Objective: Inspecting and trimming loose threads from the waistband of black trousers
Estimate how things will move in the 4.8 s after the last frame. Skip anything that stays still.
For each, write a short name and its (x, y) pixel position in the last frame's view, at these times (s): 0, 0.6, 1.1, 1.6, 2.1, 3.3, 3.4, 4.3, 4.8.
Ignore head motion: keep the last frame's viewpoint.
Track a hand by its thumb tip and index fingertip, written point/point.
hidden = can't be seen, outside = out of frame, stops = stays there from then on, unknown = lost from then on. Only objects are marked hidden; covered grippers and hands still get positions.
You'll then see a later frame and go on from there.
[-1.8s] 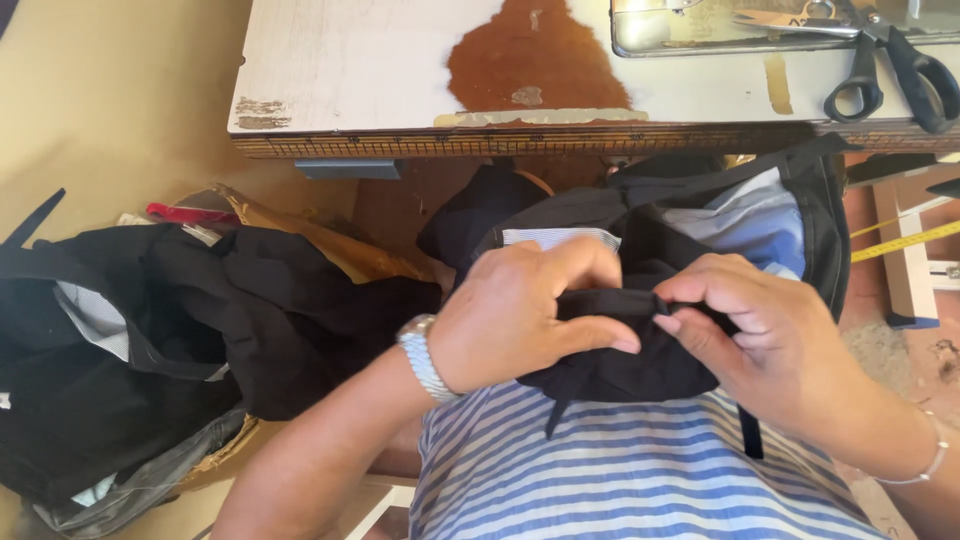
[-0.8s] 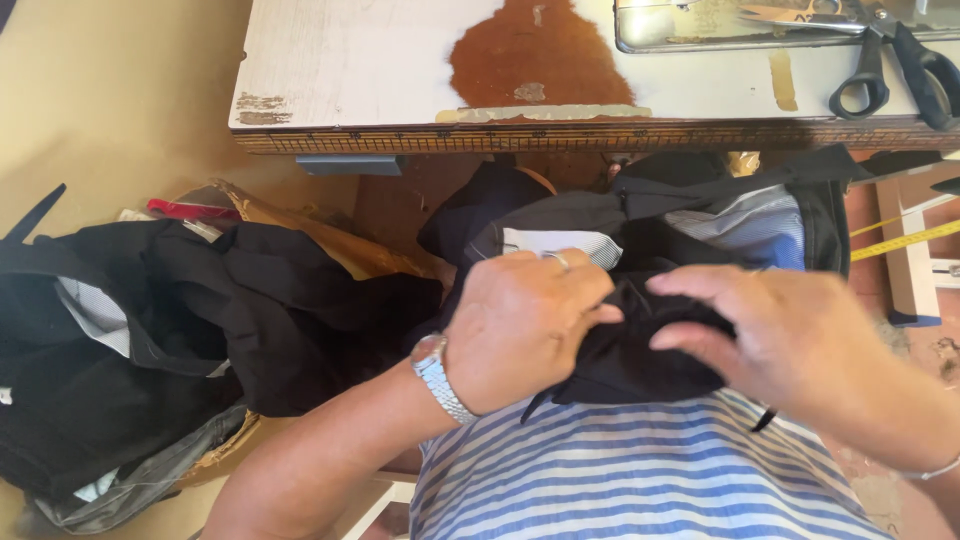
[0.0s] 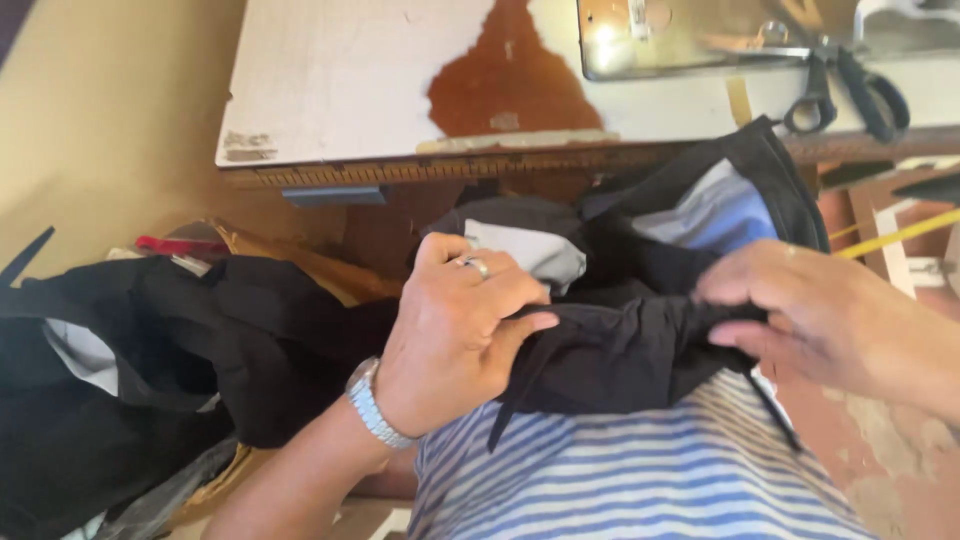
left hand: (554, 309)/(536, 309) (599, 303)/(580, 305) (597, 314)/(582, 335) (609, 324)/(595, 331) (614, 314)/(600, 325) (649, 394)/(628, 409) (644, 392)/(631, 404) (601, 363)/(618, 381) (641, 406)/(613, 385)
right hand: (725, 340)/(708, 302) (620, 336)/(642, 306) (640, 320)/(639, 320) (647, 330)/(656, 343) (643, 321)/(657, 335) (698, 418)/(698, 411) (694, 414)/(696, 410) (705, 416)/(687, 404) (685, 423)/(688, 425)

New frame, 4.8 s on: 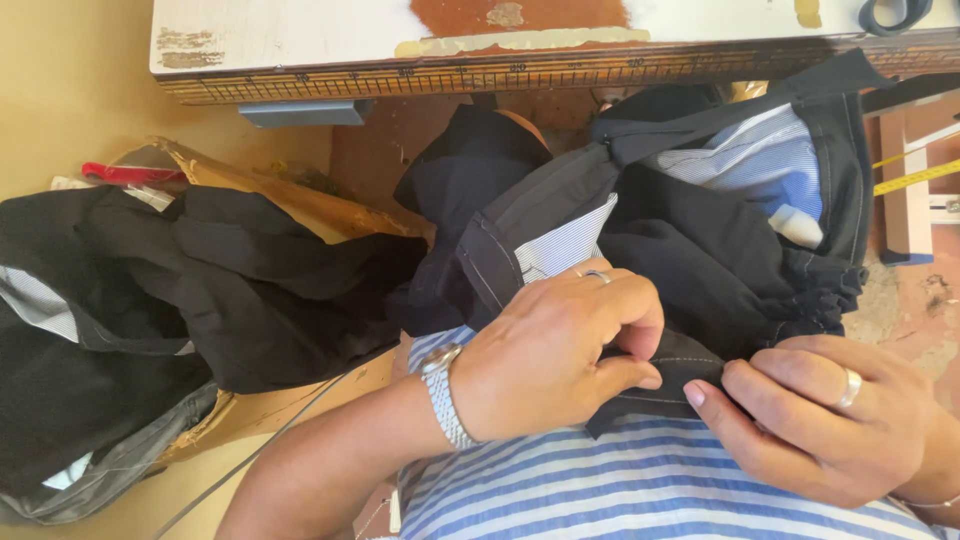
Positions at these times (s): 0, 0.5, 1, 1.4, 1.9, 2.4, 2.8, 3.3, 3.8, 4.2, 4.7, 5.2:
left hand: (657, 374)/(626, 352) (659, 368)/(618, 342) (661, 340)/(629, 363) (666, 385)/(652, 387) (623, 343)/(641, 348) (646, 345)/(648, 328) (649, 334)/(645, 327) (623, 325)/(641, 346) (630, 338)/(642, 328) (656, 330)/(626, 337) (640, 311)/(620, 331) (637, 338)/(622, 339)
right hand: (705, 392)/(709, 396) (712, 372)/(715, 381) (702, 370)/(708, 375) (732, 373)/(727, 377) (715, 373)/(708, 353) (705, 336)/(712, 335) (698, 354)/(702, 348) (692, 359)/(697, 348) (684, 355)/(681, 333) (696, 334)/(686, 323) (668, 351)/(687, 316) (679, 345)/(666, 303)

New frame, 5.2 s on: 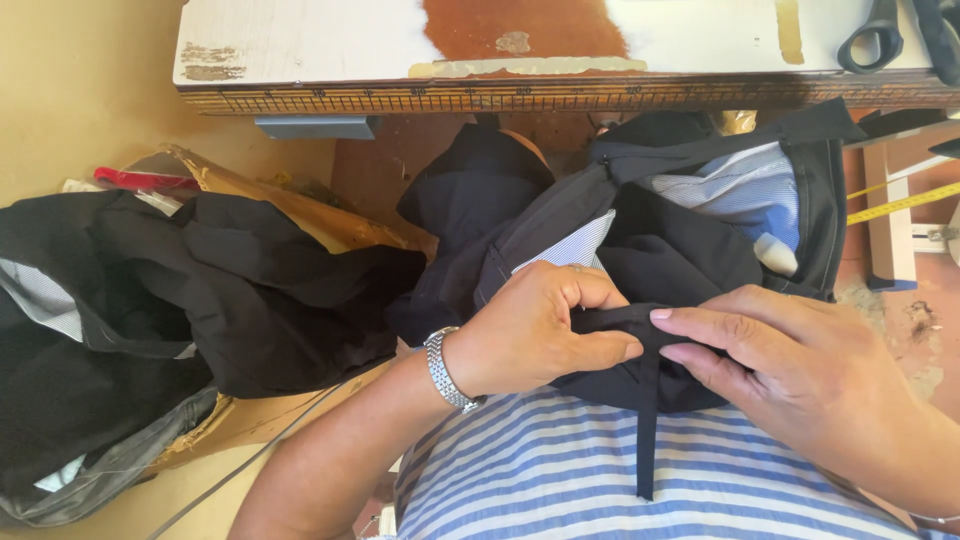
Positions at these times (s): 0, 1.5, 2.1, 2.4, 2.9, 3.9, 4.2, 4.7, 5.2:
black trousers with striped pocket lining: (638, 262) (635, 258) (635, 261) (634, 261) (633, 258) (635, 154) (608, 200) (607, 218) (611, 232)
left hand: (635, 345)/(621, 345) (642, 307)/(629, 323) (639, 324)/(630, 331) (638, 310)/(632, 321) (640, 354)/(634, 338) (600, 182)/(601, 163) (599, 257)/(604, 237) (634, 249)/(620, 279) (617, 292)/(628, 305)
right hand: (674, 352)/(662, 311) (672, 342)/(674, 318) (668, 341)/(670, 345) (671, 357)/(667, 335) (675, 355)/(678, 340) (639, 204)/(638, 189) (637, 248)/(638, 235) (664, 271)/(679, 231) (648, 315)/(652, 293)

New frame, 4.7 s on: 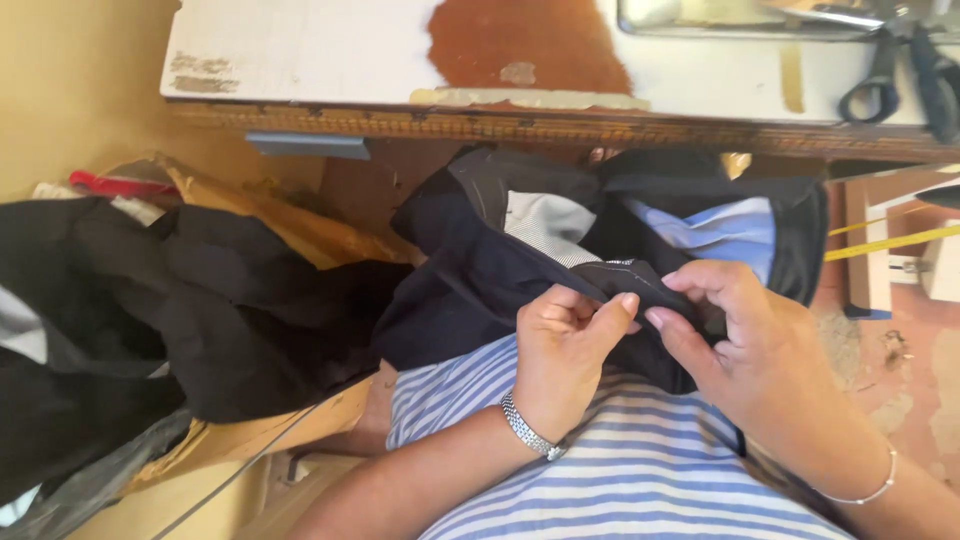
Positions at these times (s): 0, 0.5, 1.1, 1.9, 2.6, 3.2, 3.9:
left hand: (633, 296)/(618, 326) (615, 338)/(625, 352) (619, 350)/(620, 363) (627, 352)/(625, 356) (626, 355)/(626, 349) (604, 340)/(603, 344) (626, 334)/(613, 356)
right hand: (663, 319)/(680, 280) (644, 361)/(649, 340) (636, 352)/(631, 332) (641, 348)/(637, 346) (654, 344)/(648, 340) (638, 350)/(639, 323) (851, 21)/outside

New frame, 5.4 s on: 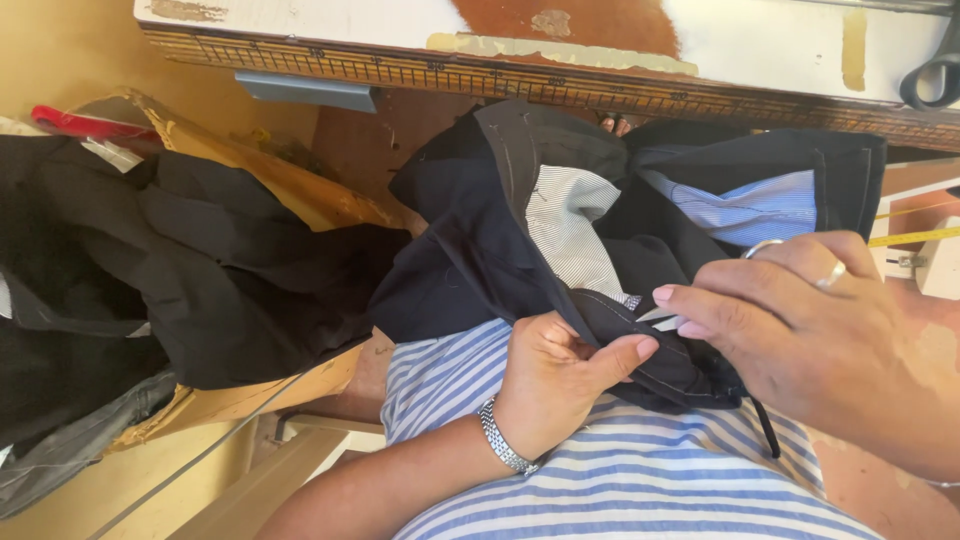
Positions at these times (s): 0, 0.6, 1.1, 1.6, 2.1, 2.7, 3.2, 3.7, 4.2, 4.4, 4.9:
silver thread snips: (675, 314) (655, 321) (645, 320) (676, 336) (667, 325) (653, 319) (704, 323) (682, 333) (666, 329) (715, 311) (645, 306)
left hand: (653, 343)/(624, 375) (645, 343)/(576, 367) (644, 347)/(581, 373) (648, 348)/(602, 375) (647, 349)/(587, 373) (649, 351)/(590, 373) (651, 345)/(600, 376) (656, 357)/(631, 367) (655, 358)/(606, 375) stops
right hand: (691, 307)/(670, 294) (659, 312)/(639, 299) (649, 314)/(633, 300) (684, 331)/(674, 296) (673, 316)/(663, 292) (656, 321)/(649, 291) (698, 324)/(707, 296) (679, 334)/(679, 309) (678, 320)/(680, 313) (691, 354)/(695, 293) (657, 290)/(617, 316)

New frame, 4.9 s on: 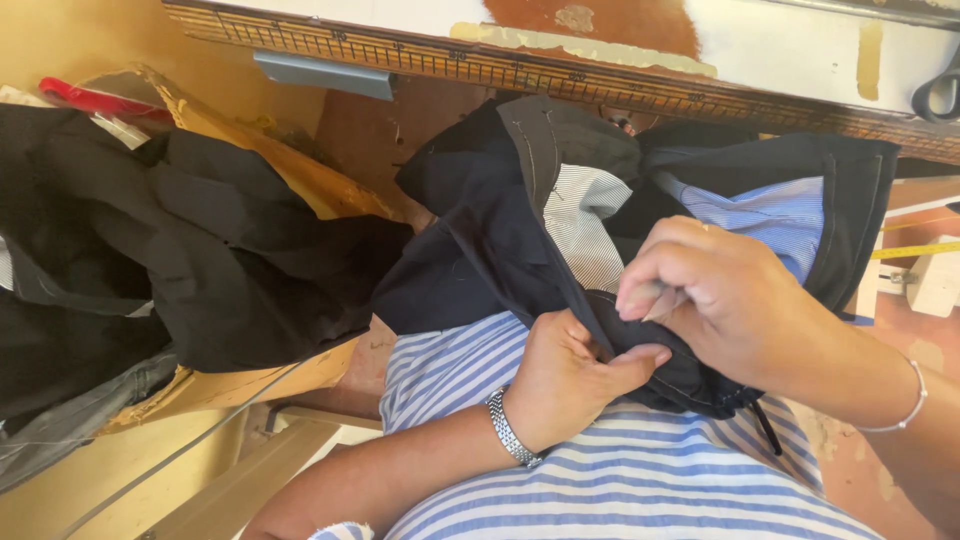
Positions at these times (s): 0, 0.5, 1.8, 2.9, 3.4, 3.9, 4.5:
black trousers with striped pocket lining: (622, 252) (623, 251) (628, 248) (635, 238) (669, 229) stops
silver thread snips: (660, 301) (674, 305) (655, 306) (889, 18) stops
left hand: (665, 353)/(614, 372) (665, 353)/(605, 372) (670, 354)/(637, 367) (664, 320)/(647, 345) (712, 286)/(686, 311) (707, 289)/(692, 288) (703, 299)/(665, 312)
right hand: (670, 287)/(631, 311) (654, 309)/(647, 316) (658, 318)/(659, 309) (696, 326)/(680, 293) (727, 339)/(759, 292) (743, 302)/(732, 278) (705, 293)/(703, 293)

